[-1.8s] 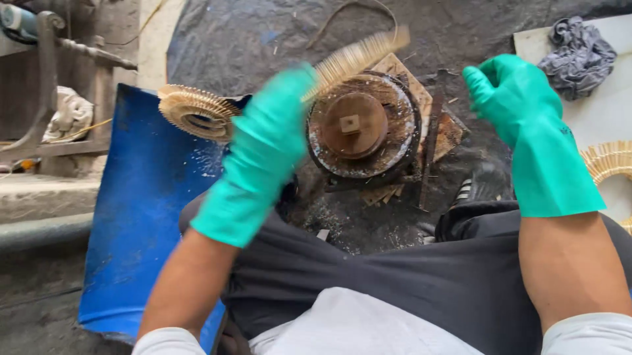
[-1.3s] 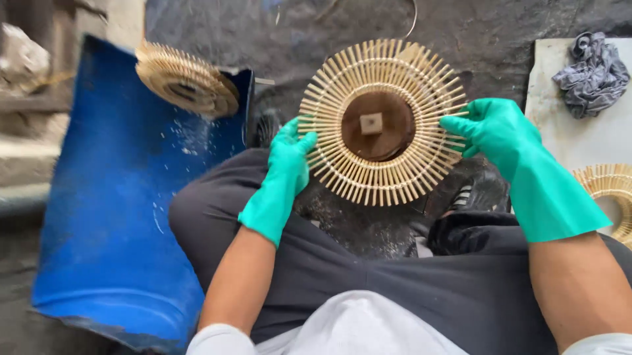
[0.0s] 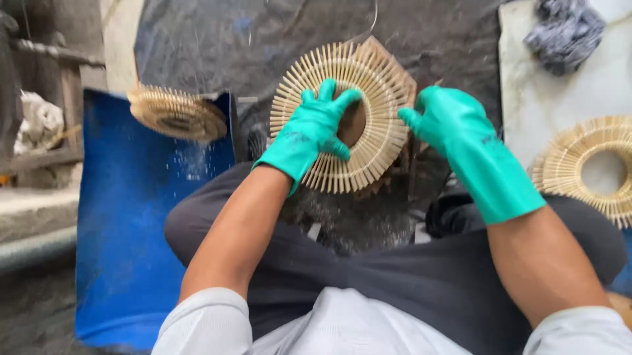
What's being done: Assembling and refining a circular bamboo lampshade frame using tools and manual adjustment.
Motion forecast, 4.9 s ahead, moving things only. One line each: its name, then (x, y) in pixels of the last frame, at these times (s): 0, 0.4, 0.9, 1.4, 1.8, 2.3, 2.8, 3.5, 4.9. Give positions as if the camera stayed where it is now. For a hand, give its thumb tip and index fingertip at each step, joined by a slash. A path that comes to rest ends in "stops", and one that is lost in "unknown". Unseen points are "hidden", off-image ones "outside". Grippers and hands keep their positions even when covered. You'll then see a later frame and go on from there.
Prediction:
circular bamboo lampshade frame: (341, 118) (334, 134) (314, 124) (269, 99) (326, 146) (354, 146) (356, 140) (353, 141) (358, 130)
round brown wooden disc: (348, 120) (341, 134) (314, 121) (309, 109) (325, 155) (350, 149) (356, 144) (350, 145) (352, 130)
left hand: (341, 164)/(360, 99) (323, 169)/(358, 118) (309, 130)/(315, 111) (254, 99)/(269, 83) (227, 124)/(253, 121) (291, 138)/(297, 145) (284, 132)/(292, 140) (306, 129)/(286, 113) (360, 143)/(330, 99)
right hand: (403, 122)/(425, 119) (416, 100)/(437, 95) (397, 79)/(412, 80) (398, 75)/(390, 72) (393, 116)/(391, 119) (425, 103)/(423, 104) (429, 107)/(433, 104) (443, 114)/(450, 127) (467, 143)/(465, 141)

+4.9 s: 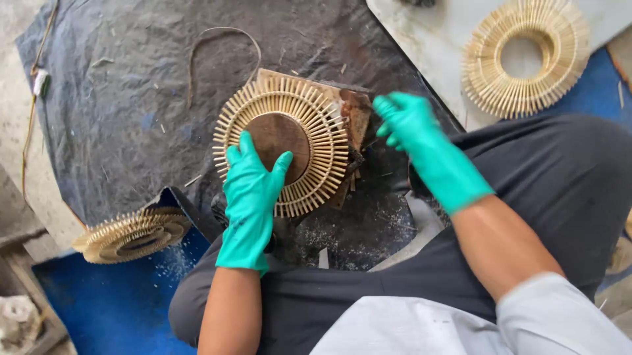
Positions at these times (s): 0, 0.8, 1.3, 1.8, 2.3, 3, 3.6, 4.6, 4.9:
long flat metal file tool: hidden (417, 225) (411, 220) (402, 209) (391, 208) (395, 215) (455, 177) (426, 195) (429, 194)
left hand: (290, 156)/(241, 133) (307, 155)/(248, 129) (307, 155)/(250, 127) (308, 164)/(273, 123) (309, 167)/(280, 120) (310, 167)/(278, 121) (312, 168)/(272, 126) (312, 177)/(293, 131) (310, 183)/(294, 131)
right hand: (378, 103)/(379, 100) (400, 195)/(393, 170) (390, 187)/(379, 173) (390, 181)/(382, 163) (377, 183)/(369, 168) (379, 190)/(371, 175) (388, 169)/(376, 152) (356, 189)/(341, 175) (361, 190)/(347, 174)

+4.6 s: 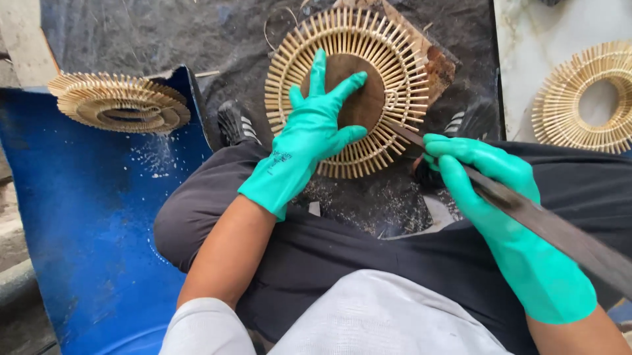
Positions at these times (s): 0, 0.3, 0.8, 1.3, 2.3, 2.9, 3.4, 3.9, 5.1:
circular bamboo lampshade frame: (347, 93) (349, 95) (342, 98) (343, 99) (364, 121) (363, 128) (365, 125) (371, 113) (363, 103)
round brown wooden disc: (345, 96) (347, 99) (340, 101) (341, 102) (362, 124) (362, 134) (364, 129) (368, 119) (362, 111)
long flat metal file tool: (509, 202) (505, 202) (504, 212) (521, 195) hidden hidden hidden hidden hidden
left hand: (358, 137)/(367, 77) (356, 142)/(365, 78) (351, 141)/(352, 75) (347, 144)/(359, 81) (348, 76)/(334, 67) (343, 69)/(329, 63) (339, 65)/(327, 65) (330, 65)/(323, 52) (320, 89)/(312, 54)
right hand: (442, 168)/(432, 147) (440, 171)/(431, 148) (437, 175)/(427, 155) (448, 163)/(438, 147) (403, 53)/(423, 60) (355, 69)/(377, 66) (352, 64)/(374, 57) (423, 9)/(447, 25) (400, 42)/(429, 55)

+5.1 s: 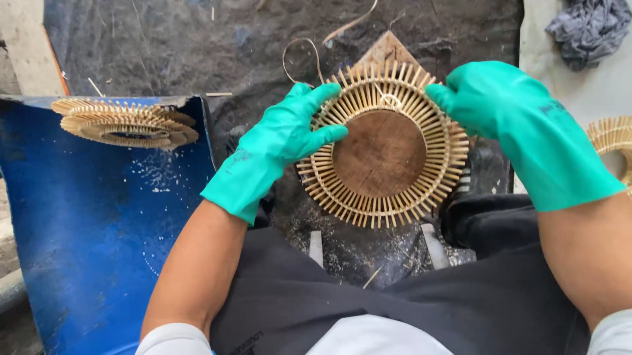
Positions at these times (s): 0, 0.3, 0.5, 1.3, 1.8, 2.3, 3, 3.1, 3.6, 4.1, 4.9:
circular bamboo lampshade frame: (381, 145) (388, 140) (383, 141) (374, 127) (380, 135) (380, 138) (369, 136) (367, 131) (368, 123) (374, 120) (382, 116)
round brown wooden disc: (379, 153) (384, 147) (380, 147) (369, 128) (380, 134) (379, 141) (368, 138) (366, 134) (368, 125) (372, 121) (379, 119)
long flat metal file tool: hidden hidden hidden (454, 120) outside (541, 299) (546, 284) (556, 278) (542, 266) (548, 268) (547, 276)
left hand: (339, 128)/(334, 88) (355, 149)/(342, 79) (352, 147)/(343, 77) (368, 164)/(356, 108) (383, 167)/(369, 108) (372, 178)/(375, 115) (371, 173)/(376, 116) (372, 168)/(372, 114) (377, 165)/(377, 96) (377, 162)/(387, 98) (372, 156)/(397, 102)
right hand: (429, 89)/(455, 103) (423, 88)/(449, 89) (448, 75)/(469, 94) (465, 123)/(474, 116) outside (449, 248)/(445, 225) (457, 239)/(451, 218) (466, 232)/(460, 209) (456, 222)/(450, 202) (458, 219)/(453, 199) (461, 226)/(458, 202)

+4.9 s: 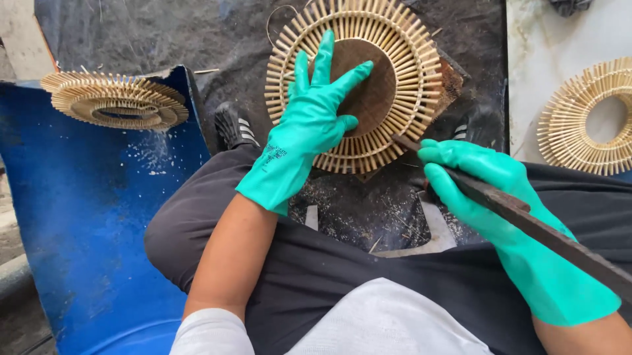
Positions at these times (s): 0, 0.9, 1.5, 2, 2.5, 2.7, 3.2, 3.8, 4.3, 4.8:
circular bamboo lampshade frame: (354, 85) (352, 82) (351, 81) (355, 87) (355, 92) (357, 92) (348, 97) stops
round brown wooden disc: (352, 88) (350, 82) (351, 82) (352, 88) (353, 93) (353, 92) (346, 99) stops
long flat metal file tool: (513, 212) (506, 210) (464, 216) (462, 228) (457, 229) (457, 224) (457, 216) (454, 208) (457, 230) (454, 220)
left hand: (349, 127)/(367, 68) (364, 119)/(357, 52) (363, 125)/(359, 58) (365, 130)/(372, 72) (367, 125)/(336, 70) (368, 130)/(331, 71) (357, 138)/(344, 80) (362, 138)/(346, 80) (365, 132)/(329, 84) (363, 131)/(331, 83)
right hand: (430, 175)/(425, 152) (510, 174)/(529, 128) (459, 182)/(448, 157) (457, 191)/(445, 167) (457, 192)/(443, 173) (454, 190)/(439, 176) (455, 184)/(438, 172) (451, 179)/(438, 156) (452, 195)/(435, 181) (452, 189)/(437, 174)

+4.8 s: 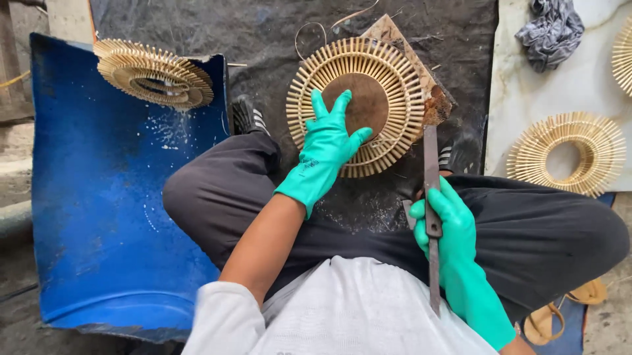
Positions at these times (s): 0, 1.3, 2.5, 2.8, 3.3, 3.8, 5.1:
circular bamboo lampshade frame: (355, 107) (369, 109) (364, 105) (361, 96) (366, 103) (370, 109) (360, 114)
round brown wooden disc: (354, 108) (368, 109) (361, 106) (362, 98) (365, 105) (368, 110) (358, 116)
long flat metal file tool: (433, 219) (557, 186) (487, 215) (482, 208) (479, 217) (484, 223) (446, 212)
left hand: (366, 136)/(345, 92) (286, 111)/(277, 115) (362, 136)/(363, 81) (366, 139)/(369, 82) (360, 140)/(380, 90) (368, 147)/(382, 102) (361, 150)/(352, 104)
right hand: (435, 191)/(423, 179) (591, 174)/(573, 172) (423, 180)/(421, 162) (427, 181)/(425, 165) (422, 187)/(422, 169) (432, 186)/(434, 168) (443, 182)/(438, 166)

